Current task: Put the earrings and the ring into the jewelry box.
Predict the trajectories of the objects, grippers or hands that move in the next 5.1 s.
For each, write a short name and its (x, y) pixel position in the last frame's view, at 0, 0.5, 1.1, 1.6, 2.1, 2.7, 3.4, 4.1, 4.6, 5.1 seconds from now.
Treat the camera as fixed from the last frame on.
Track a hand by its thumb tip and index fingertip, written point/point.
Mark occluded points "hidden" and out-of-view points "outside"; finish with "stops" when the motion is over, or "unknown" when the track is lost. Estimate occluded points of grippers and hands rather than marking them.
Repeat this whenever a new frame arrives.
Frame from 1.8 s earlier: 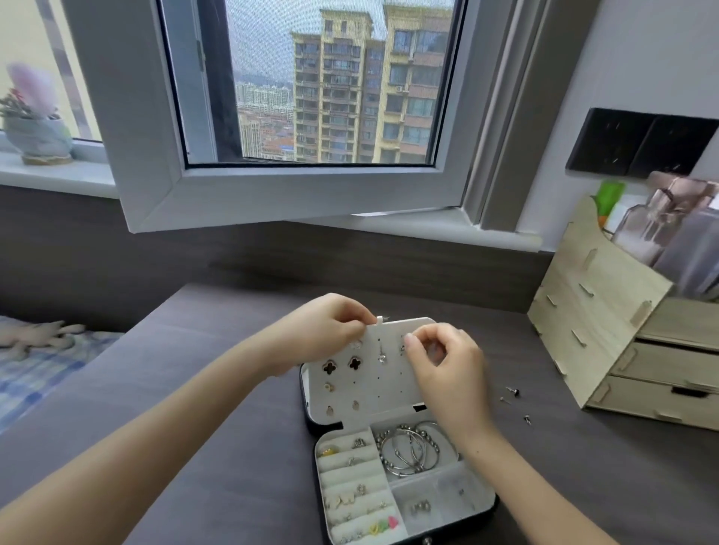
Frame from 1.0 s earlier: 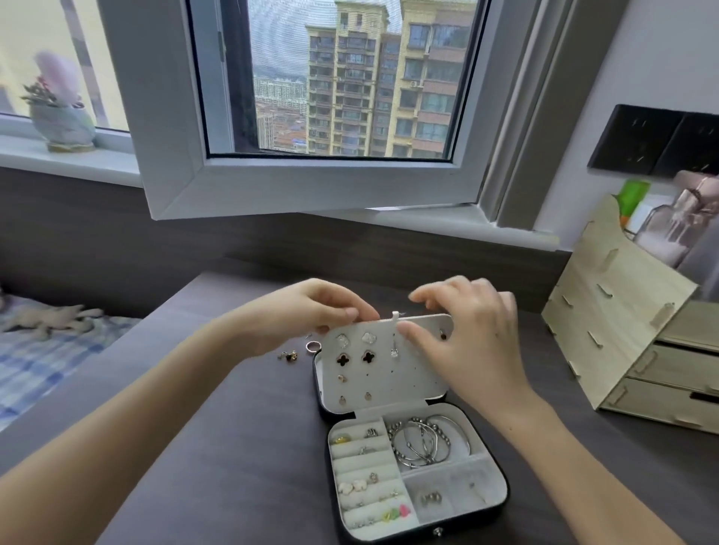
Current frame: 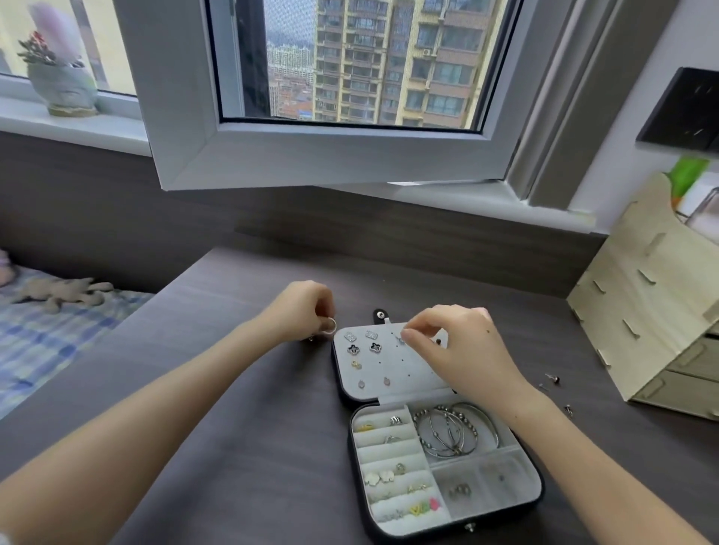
silver ring: (329, 326) (376, 409) (363, 446) stops
gold stud earring: (310, 340) (310, 340) (310, 340) (316, 337) (322, 334) (367, 366) (426, 391) (416, 367) (399, 386) (416, 401)
black stud earring: hidden hidden hidden hidden hidden (360, 374) (323, 418) stops
left hand: (331, 321)/(327, 317) (387, 419)/(369, 406) (356, 412)/(356, 416) (314, 331)/(306, 327) (325, 334)/(327, 336) (369, 369)/(375, 376) (329, 422)/(327, 418) (421, 374)/(418, 380) (406, 382)/(403, 391) (409, 419)/(400, 411)
right hand: (403, 324)/(401, 335) (376, 405)/(378, 399) (375, 450)/(372, 458) (373, 380)/(368, 391) (367, 348)/(360, 346) (370, 367)/(373, 370) (434, 409)/(432, 395) (409, 387)/(410, 366) (393, 385)/(404, 394) (409, 405)/(413, 401)

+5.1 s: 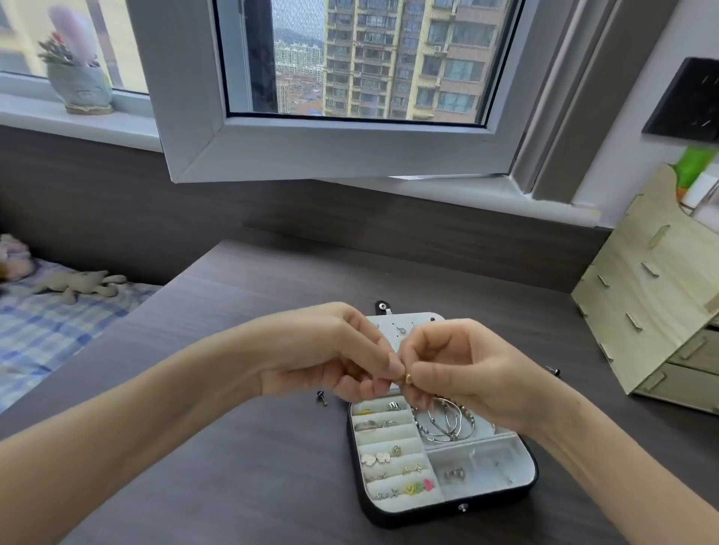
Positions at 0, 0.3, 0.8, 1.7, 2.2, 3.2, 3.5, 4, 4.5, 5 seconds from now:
white earring panel of the jewelry box: (399, 337) (399, 337) (399, 337) (392, 332) (389, 371) (402, 390) (402, 389) (404, 386) (406, 385) (400, 359)
gold stud earring: (408, 380) (409, 406) (398, 335) (385, 344) hidden hidden hidden hidden hidden hidden
left hand: (401, 396)/(392, 388) (394, 404)/(391, 408) (342, 316)/(339, 322) (346, 280)/(351, 290) (380, 334)/(382, 338) (400, 376)/(405, 371) (406, 374)/(402, 374) (404, 368)/(406, 369) (403, 366)/(402, 371) (353, 334)/(341, 347)
right hand: (400, 381)/(404, 379) (402, 409)/(410, 399) (396, 336)/(399, 343) (379, 334)/(392, 334) (400, 357)/(428, 328) (412, 367)/(442, 362) (411, 365)/(442, 360) (410, 364)/(442, 357) (410, 363)/(441, 356) (399, 350)/(430, 326)

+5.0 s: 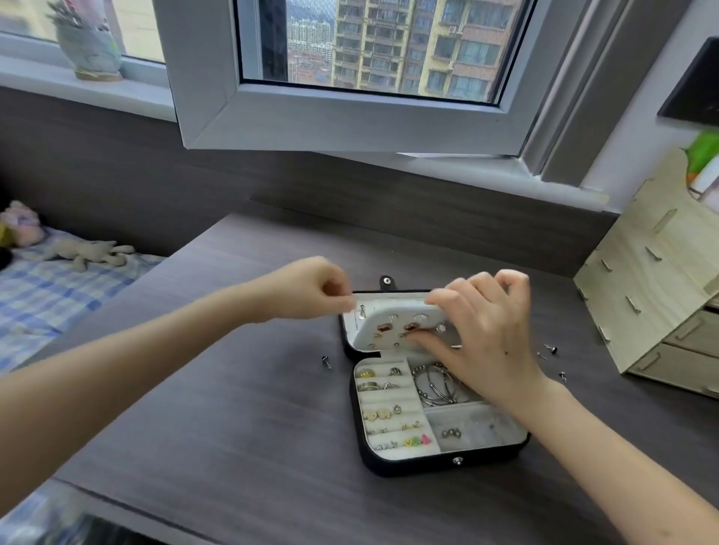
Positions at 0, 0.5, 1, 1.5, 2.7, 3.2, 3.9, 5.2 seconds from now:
white earring panel of the jewelry box: (404, 324) (402, 305) (399, 322) (399, 322) (397, 312) (404, 304) (417, 315) (416, 340)
black stud earring: (326, 361) (349, 331) (376, 296) (410, 294) (421, 297) (421, 292) hidden hidden
left hand: (359, 303)/(347, 314) (335, 351)/(328, 351) (378, 281)/(385, 296) (411, 288)/(416, 296) (352, 263)/(351, 273) (357, 245)/(362, 257) (382, 267)/(390, 281) (437, 325)/(449, 342)
right hand: (403, 318)/(434, 295) (388, 303)/(392, 241) (376, 296)/(387, 282) (413, 287)/(415, 291) (423, 300)/(422, 305) (431, 291)/(434, 301) (425, 313)/(445, 300) (436, 326)/(454, 327)

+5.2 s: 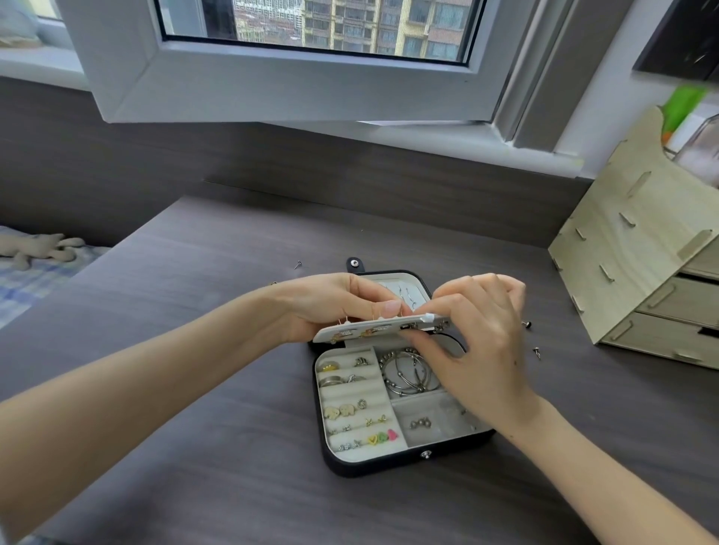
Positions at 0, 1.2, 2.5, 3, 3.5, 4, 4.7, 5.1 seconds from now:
white earring panel of the jewelry box: (380, 328) (379, 329) (387, 293) (381, 290) (381, 298) (381, 298) (379, 288) (383, 290)
black stud earring: (527, 325) (527, 325) hidden (462, 261) (421, 243) (418, 247) (412, 281) (414, 281)
left hand: (402, 310)/(414, 328) (404, 323)/(404, 319) (394, 278)/(370, 279) (396, 278)/(417, 241) (420, 246)/(417, 247) (411, 246)/(408, 252) (387, 227)/(386, 233) (395, 228)/(395, 236)
right hand: (401, 311)/(421, 311) (400, 314)/(419, 314) (527, 312)/(523, 311) (462, 268)/(457, 261) (415, 243)/(425, 240) (417, 256)/(421, 260) (410, 288)/(411, 285) (410, 284)/(415, 287)

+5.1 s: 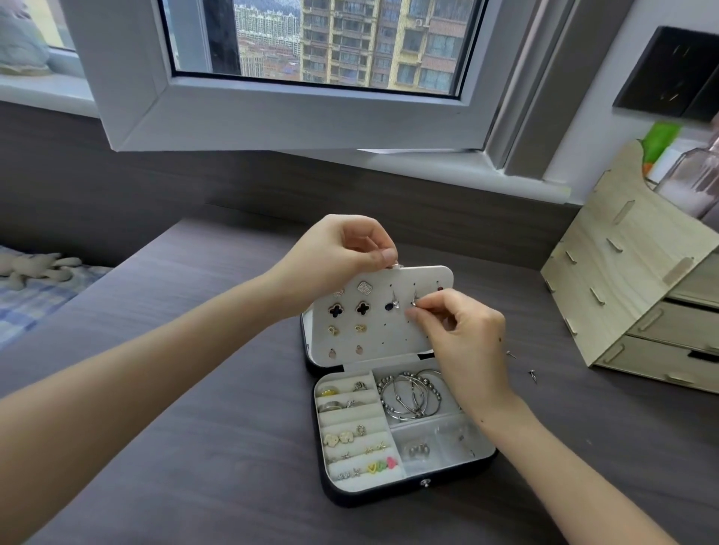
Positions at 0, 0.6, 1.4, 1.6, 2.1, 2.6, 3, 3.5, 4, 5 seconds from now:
white earring panel of the jewelry box: (381, 315) (382, 319) (395, 339) (395, 349) (396, 352) (395, 353) (396, 353) (397, 352) (396, 349) (377, 313)
black stud earring: (411, 306) (416, 306) hidden hidden hidden hidden hidden hidden hidden (390, 312)
left hand: (393, 255)/(393, 263) (404, 264)/(401, 273) (428, 323)/(431, 327) (421, 336)/(432, 338) (426, 336)/(432, 341) (428, 339)/(436, 344) (442, 349)/(444, 341) (438, 348)/(446, 347) (434, 330)/(437, 333) (365, 283)/(362, 285)
right hand: (408, 308)/(413, 311) (410, 310)/(429, 305) (418, 324)/(452, 318) (421, 333)/(462, 328) (422, 338)/(462, 331) (419, 340)/(461, 333) (423, 338)/(461, 333) (422, 337)/(460, 333) (426, 331)/(462, 331) (419, 303)/(430, 259)

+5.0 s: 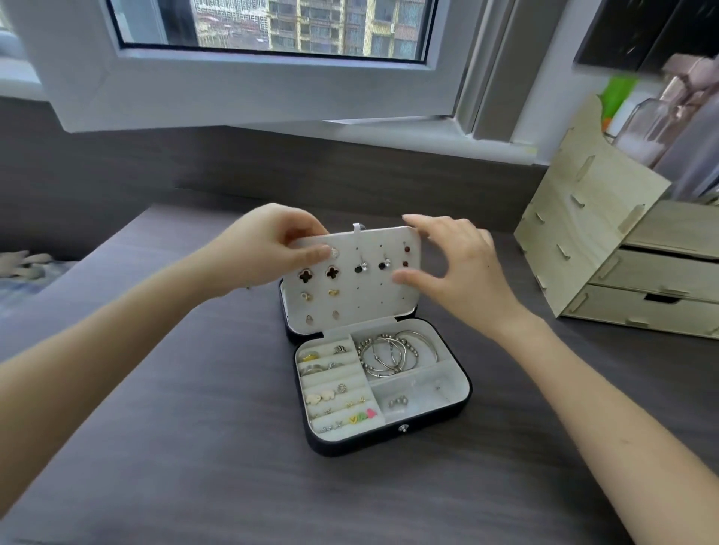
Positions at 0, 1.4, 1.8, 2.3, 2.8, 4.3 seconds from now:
white earring panel of the jewelry box: (352, 279) (345, 295) stops
left hand: (336, 250)/(335, 253) (299, 362)/(325, 370) (288, 354)/(316, 349) (297, 322)/(321, 311) (391, 276)/(408, 283) (322, 287)/(319, 299)
right hand: (390, 266)/(400, 224) (341, 356)/(360, 353) (337, 360)/(356, 360) (426, 284)/(418, 283) (451, 293)/(453, 296) (351, 348)/(359, 355)

